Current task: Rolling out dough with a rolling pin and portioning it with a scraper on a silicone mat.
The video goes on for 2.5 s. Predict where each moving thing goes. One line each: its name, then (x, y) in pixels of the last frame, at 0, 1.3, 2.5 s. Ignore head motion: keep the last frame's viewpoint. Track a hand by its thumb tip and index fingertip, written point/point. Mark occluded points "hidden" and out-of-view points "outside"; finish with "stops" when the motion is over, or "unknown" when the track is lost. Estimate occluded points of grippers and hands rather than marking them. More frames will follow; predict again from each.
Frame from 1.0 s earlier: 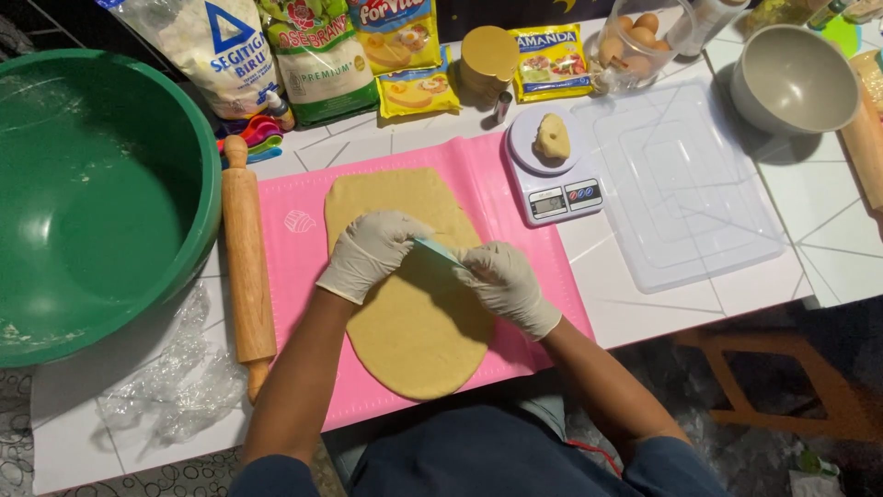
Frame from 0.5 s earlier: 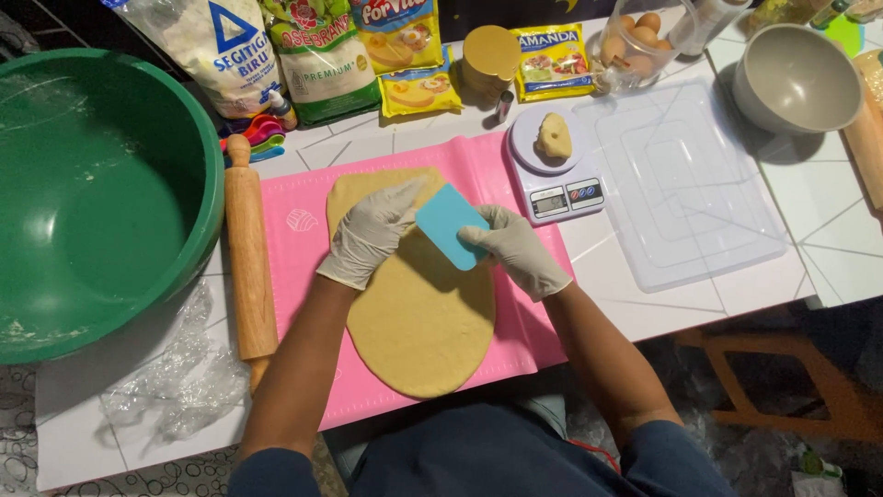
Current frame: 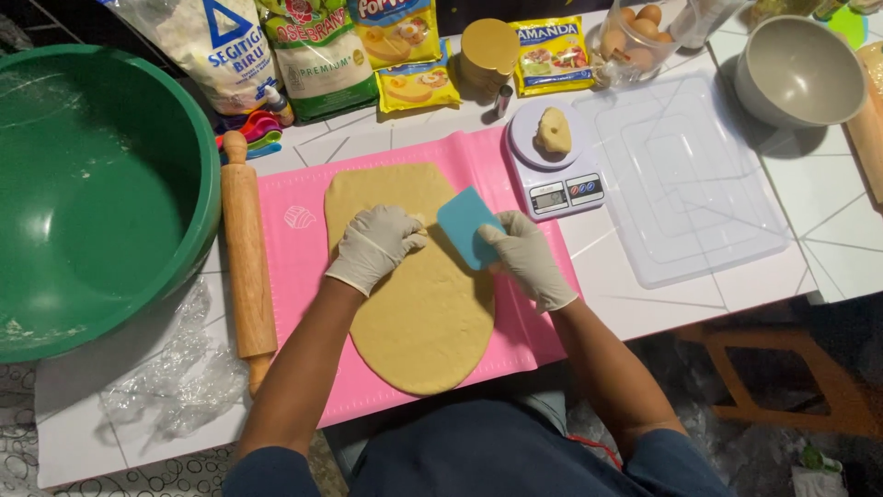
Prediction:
blue plastic dough scraper: (470, 228) (456, 157) (451, 213)
left hand: (427, 243)/(418, 237) (443, 164)/(421, 162) (401, 204)/(404, 192)
right hand: (475, 226)/(485, 228) (469, 182)/(464, 136) (446, 246)/(469, 253)

